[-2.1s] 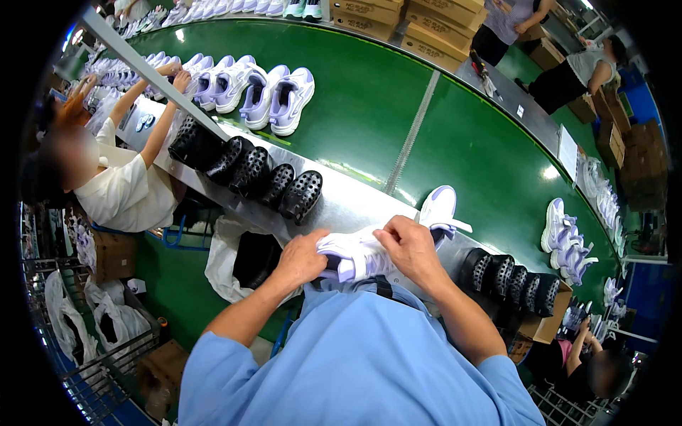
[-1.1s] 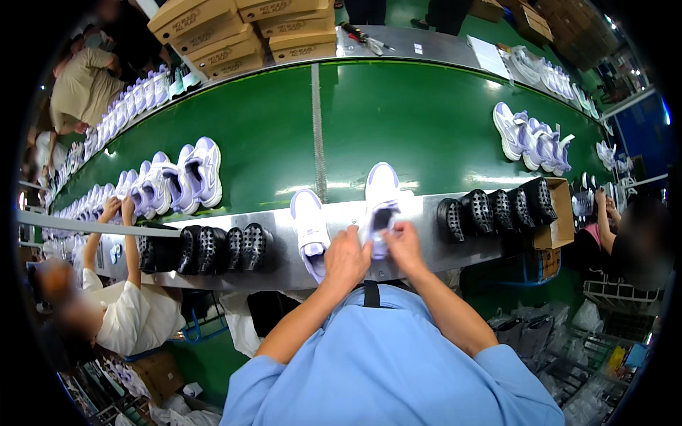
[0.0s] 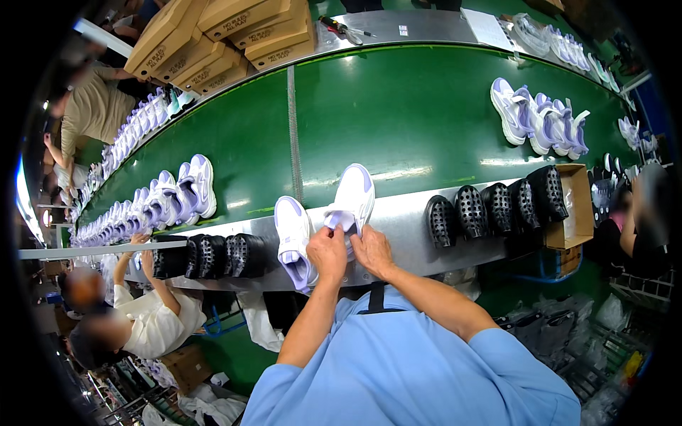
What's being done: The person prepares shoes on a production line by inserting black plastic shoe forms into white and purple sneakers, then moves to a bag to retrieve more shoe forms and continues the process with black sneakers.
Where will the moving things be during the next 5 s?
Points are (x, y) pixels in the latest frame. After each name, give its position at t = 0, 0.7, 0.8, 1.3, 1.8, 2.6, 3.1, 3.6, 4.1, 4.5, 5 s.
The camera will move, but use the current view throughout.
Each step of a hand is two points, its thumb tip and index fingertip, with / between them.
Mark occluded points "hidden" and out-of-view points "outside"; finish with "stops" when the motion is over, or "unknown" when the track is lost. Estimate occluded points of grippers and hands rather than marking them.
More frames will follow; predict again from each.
white and purple sneaker: (294, 240) (294, 240) (294, 240) (294, 240) (294, 240) (291, 235) (233, 180) (216, 189) stops
white and purple sneaker: (352, 204) (350, 217) (354, 219) (349, 221) (349, 217) (319, 223) (265, 175) (246, 180) stops
white and purple sneaker: (508, 110) (508, 110) (508, 110) (508, 110) (508, 110) (508, 110) (508, 110) (484, 105) (310, 201) (299, 259) (285, 250)
white and purple sneaker: (536, 121) (536, 121) (536, 121) (536, 121) (536, 121) (536, 121) (536, 121) (507, 117) (350, 189) (337, 228) (333, 226)
left hand: (340, 226)/(337, 234) (344, 238)/(339, 242) (346, 239)/(341, 243) (337, 241)/(339, 243) (338, 240)/(333, 232) (329, 288)/(328, 264) (261, 219)/(256, 200) (269, 285)/(265, 275) (297, 210)/(276, 180) (317, 241)/(310, 214) (320, 226)/(317, 223)
right hand: (353, 236)/(362, 238) (359, 215)/(361, 226) (348, 213)/(355, 224) (352, 237)/(355, 241) (364, 242)/(372, 238) (337, 246)/(343, 240) (490, 139)/(503, 140) (494, 117)/(503, 115) (337, 213)/(338, 212) (493, 221)/(515, 218) (521, 226)/(539, 234)

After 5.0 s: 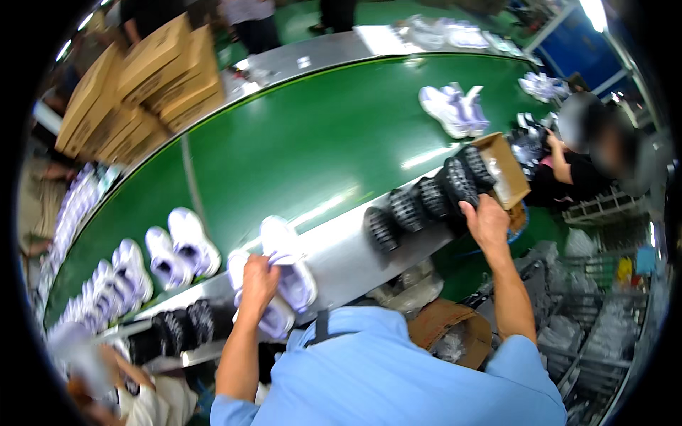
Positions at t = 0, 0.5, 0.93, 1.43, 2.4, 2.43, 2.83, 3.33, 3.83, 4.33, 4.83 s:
white and purple sneaker: (261, 304) (261, 304) (261, 304) (248, 289) (246, 286) (245, 287) (220, 295) (260, 266) (264, 279) stops
white and purple sneaker: (288, 262) (295, 258) (306, 246) (311, 240) (295, 252) stops
black perforated shoe form: (459, 183) (319, 273) (316, 257) (314, 244) hidden hidden hidden hidden hidden hidden hidden
black perforated shoe form: hidden hidden hidden (176, 323) (154, 338) (151, 340) (228, 333) (282, 321) (277, 280) hidden hidden
left hand: (276, 265)/(272, 263) (295, 267)/(296, 260) (309, 263)/(291, 229) (290, 318)/(273, 312) (173, 352)/(159, 355) (171, 354)/(157, 358) (241, 321)/(216, 307) (279, 293)/(266, 287) (270, 272)/(269, 261) (267, 281)/(256, 258) (265, 296)/(255, 280)
right hand: (459, 206)/(477, 207) (322, 280)/(340, 283) (326, 263)/(335, 242) (317, 252)/(326, 246) (281, 315)/(293, 306) (277, 315)/(289, 306) (260, 318)/(257, 312) (309, 328)/(322, 307) (292, 289)/(298, 275) (275, 286)/(276, 281) (281, 279)/(288, 270)

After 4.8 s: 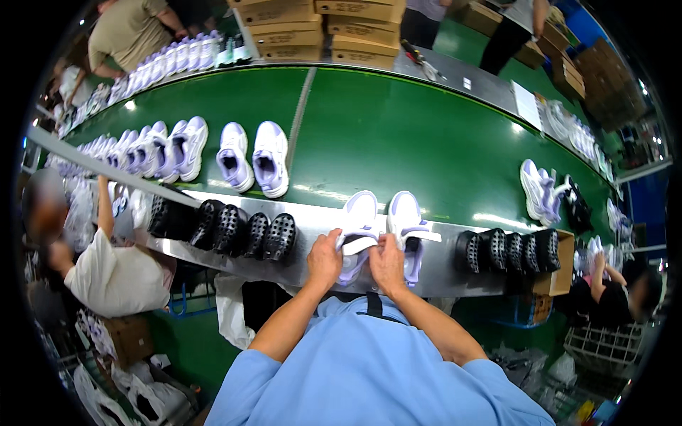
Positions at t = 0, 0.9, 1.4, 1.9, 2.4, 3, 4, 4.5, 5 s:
white and purple sneaker: (357, 232) (339, 218) (275, 150) (261, 146) stops
white and purple sneaker: (406, 232) (375, 229) (308, 154) (292, 149) stops
white and purple sneaker: (533, 190) (533, 190) (533, 190) (479, 150) (354, 235) (346, 238) (346, 238) (346, 238) (359, 223)
white and purple sneaker: (550, 198) (550, 198) (545, 191) (499, 168) (400, 215) (391, 222) (419, 229) (410, 224) (393, 229)
black perforated shoe form: hidden hidden hidden hidden (541, 249) (529, 256) (418, 250) (408, 239) hidden
left hand: (338, 251)/(338, 232) (362, 281)/(359, 262) (287, 196)/(286, 173) (362, 235)/(361, 222) (347, 233)/(345, 202) (366, 219)/(358, 210) (403, 241)/(407, 238) (395, 241)/(390, 211) (373, 274)/(365, 263)
right hand: (371, 244)/(379, 240) (394, 258)/(397, 241) (540, 204)/(545, 209) (487, 161)/(491, 164) (368, 251)/(375, 237) (521, 267)/(530, 276) (408, 256)/(417, 253) (407, 242)/(417, 237) (395, 245)/(406, 236)

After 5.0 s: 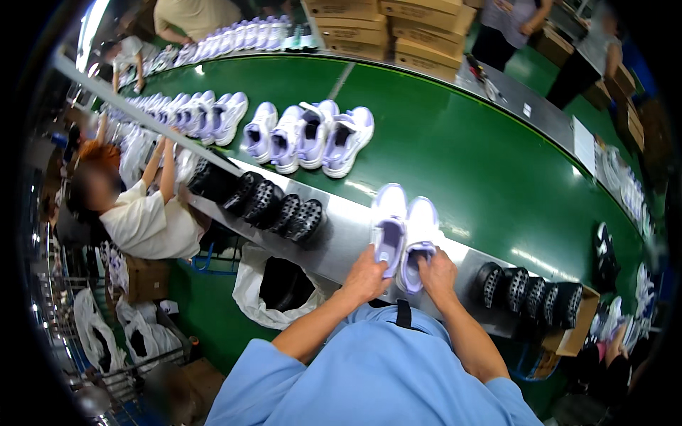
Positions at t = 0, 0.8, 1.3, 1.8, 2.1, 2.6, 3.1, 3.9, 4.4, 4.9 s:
white and purple sneaker: (388, 227) (384, 228) (389, 216) (399, 221) (390, 229) (386, 231) (376, 238) (380, 235) (387, 238) (386, 236)
black perforated shoe form: (262, 201) (237, 195) (373, 274) (401, 274) (408, 256) (399, 250) (377, 254) (385, 248) (391, 251) hidden
left hand: (389, 279)/(384, 267) (245, 219)/(231, 210) (382, 242)/(384, 234) (394, 232)/(390, 210) (396, 231)/(398, 225) (388, 237)/(395, 234) (367, 224)/(372, 220) (380, 235)/(384, 235) (378, 258)/(379, 219) (366, 256)/(371, 236)
right hand: (419, 257)/(432, 252) (375, 266)/(384, 262) (374, 273)/(386, 263) (409, 288)/(428, 286) (410, 274)/(425, 275) (391, 271)/(395, 267) (376, 283)/(387, 280) (377, 259)/(392, 256) (392, 269)/(408, 263) (395, 244)/(400, 224)

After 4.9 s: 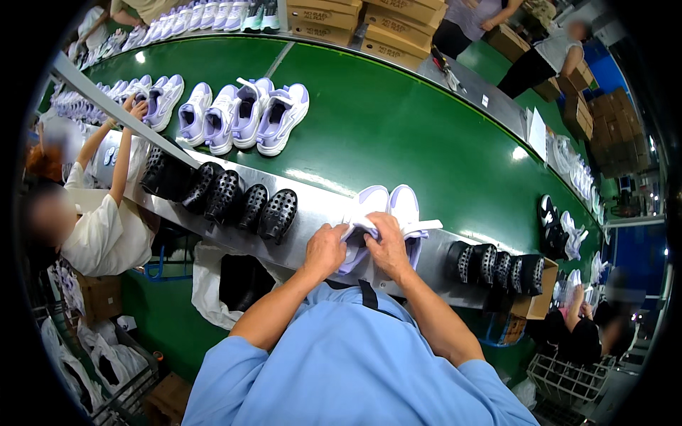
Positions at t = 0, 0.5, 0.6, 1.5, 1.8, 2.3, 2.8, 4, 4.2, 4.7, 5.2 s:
white and purple sneaker: (362, 224) (366, 216) (367, 215) (341, 249) (340, 260) (338, 273) (342, 276) (346, 225) stops
white and purple sneaker: (405, 224) (405, 224) (405, 224) (405, 224) (405, 224) (405, 224) (405, 224) (408, 238) (406, 237) (406, 242) (399, 236)
left hand: (340, 245)/(344, 224) (364, 242)/(371, 227) (364, 243)/(367, 237) (312, 267)/(312, 235) (306, 265)/(323, 237) (309, 277)/(332, 249) (307, 277)/(327, 252) (379, 246)/(374, 241) (369, 239)/(365, 241) (368, 250)/(369, 239) (384, 269)/(392, 253)
right hand: (373, 231)/(378, 211) (379, 209)/(370, 212) (378, 209)/(371, 212) (367, 247)/(365, 249) (356, 269)/(363, 265) (343, 277)/(355, 274) (342, 270)/(355, 266) (398, 252)/(406, 245) (394, 253)/(395, 240) (389, 266)/(388, 258) (386, 265)/(395, 260)

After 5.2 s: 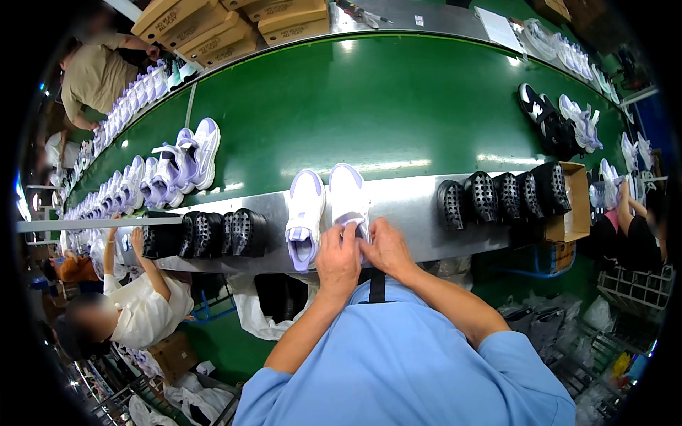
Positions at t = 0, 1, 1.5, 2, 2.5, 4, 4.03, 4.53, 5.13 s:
white and purple sneaker: (305, 217) (305, 217) (305, 217) (305, 217) (305, 217) (312, 220) (311, 220) (297, 203) (227, 148)
white and purple sneaker: (348, 208) (352, 204) (351, 217) (343, 219) (344, 215) (343, 207) (343, 207) (335, 202) (261, 142)
left hand: (355, 246)/(352, 228) (344, 237)/(336, 239) (339, 236)/(335, 240) (340, 239)/(337, 245) (336, 239)/(334, 244) (351, 263)/(345, 261) (350, 264)/(344, 260) (333, 246)/(326, 232) (271, 176)/(271, 161)
right hand: (363, 239)/(372, 229) (344, 242)/(351, 243) (346, 203)/(350, 217) (344, 208)/(349, 220) (354, 231)/(359, 239) (360, 240)/(357, 231) (360, 241)/(358, 232) (382, 238)/(383, 235) (397, 329)/(397, 329)

